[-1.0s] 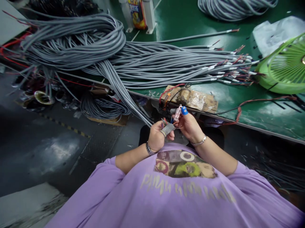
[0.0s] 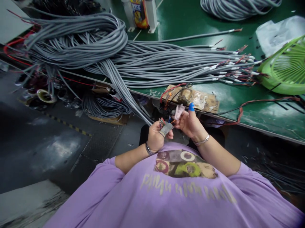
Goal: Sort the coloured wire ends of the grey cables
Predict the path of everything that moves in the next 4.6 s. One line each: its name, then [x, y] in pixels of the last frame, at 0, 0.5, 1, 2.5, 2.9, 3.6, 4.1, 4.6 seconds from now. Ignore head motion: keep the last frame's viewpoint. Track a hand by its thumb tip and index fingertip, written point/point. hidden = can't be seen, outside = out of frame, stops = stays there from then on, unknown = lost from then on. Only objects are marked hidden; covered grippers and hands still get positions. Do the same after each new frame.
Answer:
left hand: [170, 124]/[169, 128] [175, 126]/[171, 126] [172, 125]/[171, 126] [172, 123]/[169, 125] [173, 126]/[171, 126] [173, 129]/[170, 130] [177, 131]/[172, 134] [176, 127]/[173, 131]
right hand: [188, 102]/[176, 114] [186, 105]/[175, 115] [187, 105]/[176, 112] [183, 105]/[177, 113] [188, 105]/[179, 115] [186, 109]/[174, 117] [174, 125]/[173, 124] [174, 124]/[175, 124]

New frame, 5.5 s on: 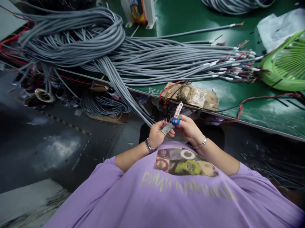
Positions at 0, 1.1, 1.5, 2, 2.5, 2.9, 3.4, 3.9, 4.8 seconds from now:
left hand: [173, 124]/[172, 129] [178, 125]/[175, 129] [173, 125]/[170, 124] [175, 125]/[172, 126] [174, 128]/[175, 129] [176, 131]/[173, 116] [179, 134]/[173, 132] [171, 122]/[168, 128] [172, 124]/[168, 131]
right hand: [173, 121]/[175, 123] [187, 100]/[175, 110] [185, 100]/[175, 110] [183, 100]/[175, 108] [187, 106]/[181, 113] [171, 130]/[172, 126] [173, 126]/[176, 126] [173, 123]/[175, 124] [174, 123]/[174, 124]

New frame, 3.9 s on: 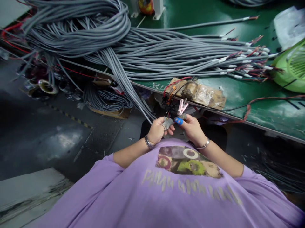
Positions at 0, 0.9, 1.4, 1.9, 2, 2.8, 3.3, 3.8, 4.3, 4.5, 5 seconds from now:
right hand: [176, 120]/[178, 121] [177, 120]/[177, 121] [173, 119]/[176, 120] [173, 120]/[174, 119] [173, 120]/[175, 120] [174, 120]/[175, 120] [174, 121]/[177, 121] [173, 120]/[174, 120] [189, 110]/[179, 116] [190, 102]/[180, 111] [189, 95]/[180, 104]

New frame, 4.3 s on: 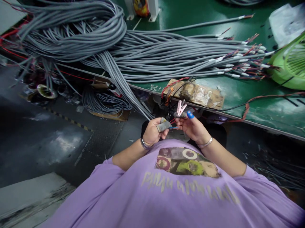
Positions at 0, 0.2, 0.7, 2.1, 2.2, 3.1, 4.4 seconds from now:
left hand: [170, 123]/[167, 128] [175, 124]/[170, 128] [178, 122]/[173, 126] [178, 122]/[173, 128] [177, 123]/[173, 129] [177, 120]/[173, 124] [178, 121]/[173, 126]
right hand: [187, 111]/[178, 117] [188, 103]/[178, 112] [187, 96]/[178, 106] [191, 98]/[177, 107] [193, 98]/[177, 108] [189, 98]/[177, 108] [187, 96]/[178, 105]

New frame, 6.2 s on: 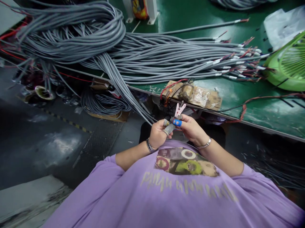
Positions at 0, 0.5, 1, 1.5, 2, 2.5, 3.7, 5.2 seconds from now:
left hand: [177, 125]/[171, 129] [172, 123]/[168, 127] [174, 120]/[171, 123] [172, 125]/[170, 128] stops
right hand: [174, 122]/[174, 121] [179, 119]/[176, 119] [184, 101]/[176, 108] [192, 101]/[179, 111] [186, 101]/[176, 109] [188, 99]/[177, 109] [178, 118]/[181, 119] [170, 122]/[172, 122]

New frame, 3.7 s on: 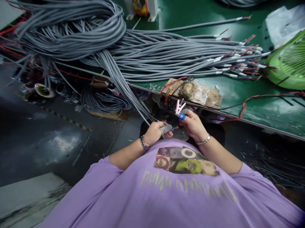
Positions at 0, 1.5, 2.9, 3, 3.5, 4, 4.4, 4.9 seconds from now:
left hand: [173, 125]/[171, 130] [173, 123]/[169, 129] [177, 119]/[173, 123] [177, 119]/[173, 124] [177, 123]/[171, 128] [177, 118]/[172, 126] [178, 119]/[173, 126] [173, 121]/[171, 127]
right hand: [179, 115]/[181, 117] [170, 119]/[172, 120] [186, 100]/[179, 109] [185, 100]/[179, 109] [191, 97]/[177, 109] [185, 99]/[176, 108] [184, 100]/[177, 105] [184, 100]/[177, 108]

